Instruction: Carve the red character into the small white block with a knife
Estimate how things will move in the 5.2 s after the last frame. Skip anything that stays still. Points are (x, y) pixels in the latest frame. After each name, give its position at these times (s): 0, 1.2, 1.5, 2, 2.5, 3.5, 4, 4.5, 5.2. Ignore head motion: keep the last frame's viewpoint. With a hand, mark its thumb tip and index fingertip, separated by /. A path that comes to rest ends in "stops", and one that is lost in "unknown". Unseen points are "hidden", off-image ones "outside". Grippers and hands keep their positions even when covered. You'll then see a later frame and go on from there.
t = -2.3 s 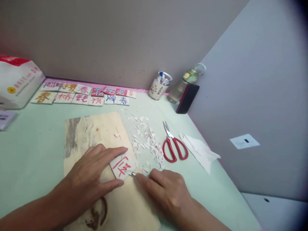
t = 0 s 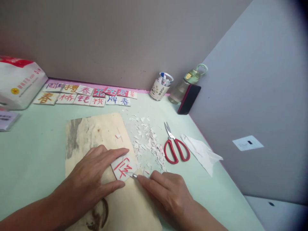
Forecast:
silver craft knife: (135, 176) (134, 177) (134, 177) (149, 192) (145, 203) (155, 202) (151, 201) (143, 207) (143, 208)
right hand: (149, 187)/(139, 180) (148, 188)/(137, 181) (145, 188)/(135, 182) (146, 196)/(131, 187) (137, 206)/(130, 197) (143, 192)/(140, 201) (144, 197)/(137, 201) (144, 196)/(133, 202) (140, 198)/(131, 203)

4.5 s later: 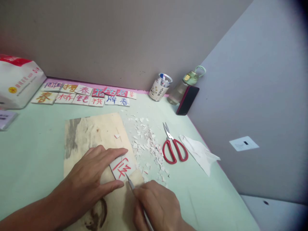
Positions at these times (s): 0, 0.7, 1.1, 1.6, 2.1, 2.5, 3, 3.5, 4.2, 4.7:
silver craft knife: (141, 206) (142, 207) (137, 208) (139, 209) (130, 191) (133, 206) (141, 206) (142, 204) (134, 187) (133, 189)
left hand: (121, 175)/(126, 151) (120, 175)/(126, 152) (120, 175)/(126, 152) (121, 175)/(125, 152) (123, 177)/(126, 152) (122, 175)/(126, 151) (121, 175)/(126, 151) (121, 176)/(126, 151) (122, 177)/(126, 151) (119, 174)/(127, 163)
right hand: (143, 195)/(132, 201) (139, 198)/(130, 203) (144, 197)/(131, 207) (140, 196)/(130, 203) (143, 197)/(130, 214) (140, 198)/(126, 207) (146, 199)/(134, 207) (140, 203)/(134, 200) (139, 204)/(132, 198) (140, 204)/(130, 199)

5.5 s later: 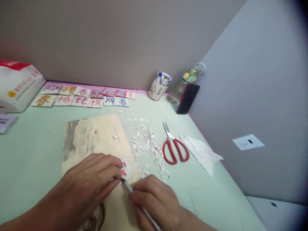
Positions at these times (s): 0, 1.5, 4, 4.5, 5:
small white block with red character: (123, 169) (122, 172) (119, 188) (120, 179) (116, 174)
silver craft knife: (141, 205) (137, 163) (146, 178) (141, 165) (142, 161)
left hand: (116, 176)/(122, 176) (105, 167)/(103, 175) unknown
right hand: (136, 205)/(129, 199) (122, 184)/(120, 158) (133, 195)/(127, 182) (123, 195)/(128, 165) (130, 181)/(129, 158)

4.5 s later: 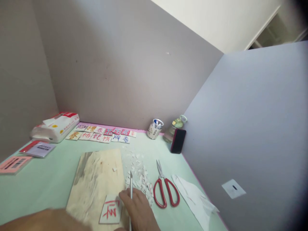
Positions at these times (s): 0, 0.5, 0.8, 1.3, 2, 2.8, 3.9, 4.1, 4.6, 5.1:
small white block with red character: (111, 210) (109, 203) (114, 190) (114, 191) (114, 192) (112, 189) stops
silver craft knife: (131, 199) (131, 192) (141, 198) (132, 212) (126, 216) (129, 204) (127, 205) (122, 199) stops
right hand: outside/(120, 195) (119, 210)/(122, 186) (140, 208)/(133, 184) (126, 202)/(124, 205) (126, 212)/(122, 215) (133, 209)/(130, 213) (132, 212)/(126, 207) (129, 209)/(124, 205) (128, 212)/(124, 207) (127, 211)/(124, 206)

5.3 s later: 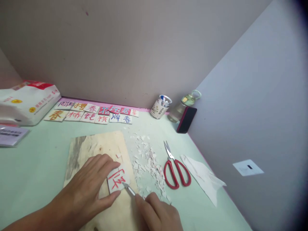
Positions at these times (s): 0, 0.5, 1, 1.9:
right hand: (147, 205)/(137, 197) (146, 206)/(138, 192) (147, 217)/(138, 197) (143, 204)/(135, 193)

